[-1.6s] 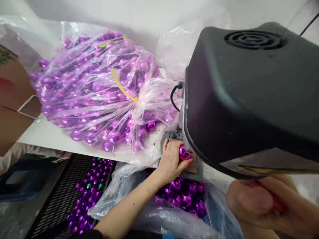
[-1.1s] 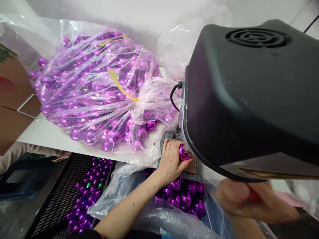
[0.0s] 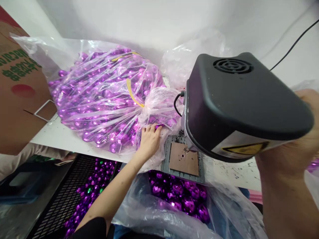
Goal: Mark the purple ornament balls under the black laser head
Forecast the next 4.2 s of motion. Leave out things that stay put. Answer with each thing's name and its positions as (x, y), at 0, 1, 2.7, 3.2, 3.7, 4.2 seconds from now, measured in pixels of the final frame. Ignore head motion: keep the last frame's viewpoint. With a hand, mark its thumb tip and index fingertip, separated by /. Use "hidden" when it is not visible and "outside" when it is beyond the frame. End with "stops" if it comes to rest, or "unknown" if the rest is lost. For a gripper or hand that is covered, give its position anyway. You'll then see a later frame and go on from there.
red-handled press lever: hidden (307, 106) (255, 187) (280, 171) (314, 147) hidden
purple ornament ball: (157, 128) (178, 150) (187, 156) (187, 155) (186, 155) hidden
left hand: (159, 137)/(164, 130) (183, 155)/(180, 145) (192, 161)/(191, 150) (190, 161)/(190, 150) (191, 159)/(189, 149) (150, 164)/(141, 146)

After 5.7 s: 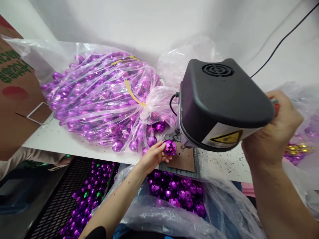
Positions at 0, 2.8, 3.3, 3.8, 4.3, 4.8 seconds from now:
red-handled press lever: (275, 108) (224, 170) (235, 155) (252, 134) (276, 103) (277, 107)
purple ornament ball: (169, 148) (183, 153) (179, 160) hidden hidden hidden
purple ornament ball: (159, 126) (159, 126) (159, 126) (161, 126) (161, 126) (168, 127)
left hand: (168, 143)/(171, 144) (187, 159)/(186, 147) (182, 169)/(182, 153) (164, 132)/(165, 127) (165, 129)/(165, 123) (172, 132)/(169, 124)
right hand: (249, 97)/(246, 109) (209, 165)/(213, 160) (268, 104)/(250, 111) (255, 97)/(245, 105) (249, 98)/(245, 106) (249, 99)/(244, 107)

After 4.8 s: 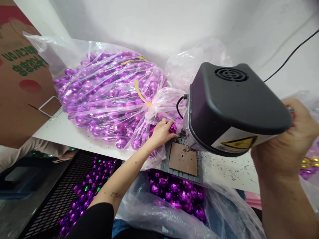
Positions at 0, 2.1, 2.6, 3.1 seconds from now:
purple ornament ball: (172, 128) (156, 135) (157, 134) (174, 151)
left hand: (176, 133)/(173, 125) (154, 142)/(161, 142) (161, 143)/(162, 130) (179, 152)/(177, 146)

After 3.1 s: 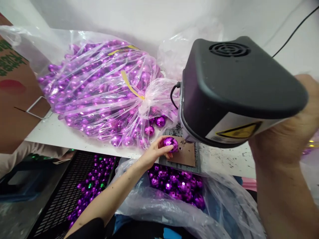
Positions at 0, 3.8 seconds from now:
left hand: (175, 145)/(174, 140) (154, 135)/(157, 129)
right hand: (274, 81)/(258, 95) (268, 83)/(257, 100)

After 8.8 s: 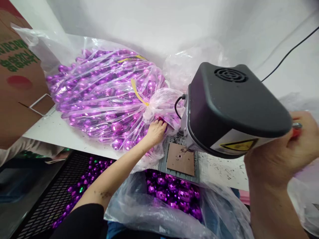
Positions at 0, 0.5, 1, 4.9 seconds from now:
red-handled press lever: (296, 130) (287, 114) (286, 117) hidden
purple ornament ball: (161, 122) (173, 146) hidden hidden
purple ornament ball: (150, 149) (150, 149) (150, 149) (156, 146)
left hand: (163, 131)/(166, 127) (176, 146)/(174, 139) unknown
right hand: (278, 113)/(257, 121) (267, 102)/(253, 113) (266, 103)/(255, 111) unknown

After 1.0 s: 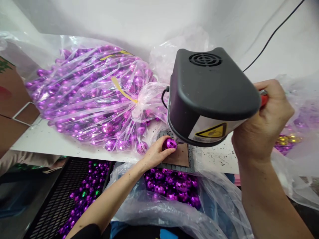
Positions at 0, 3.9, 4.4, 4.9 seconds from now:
purple ornament ball: (143, 147) (147, 143) (153, 135) (170, 146)

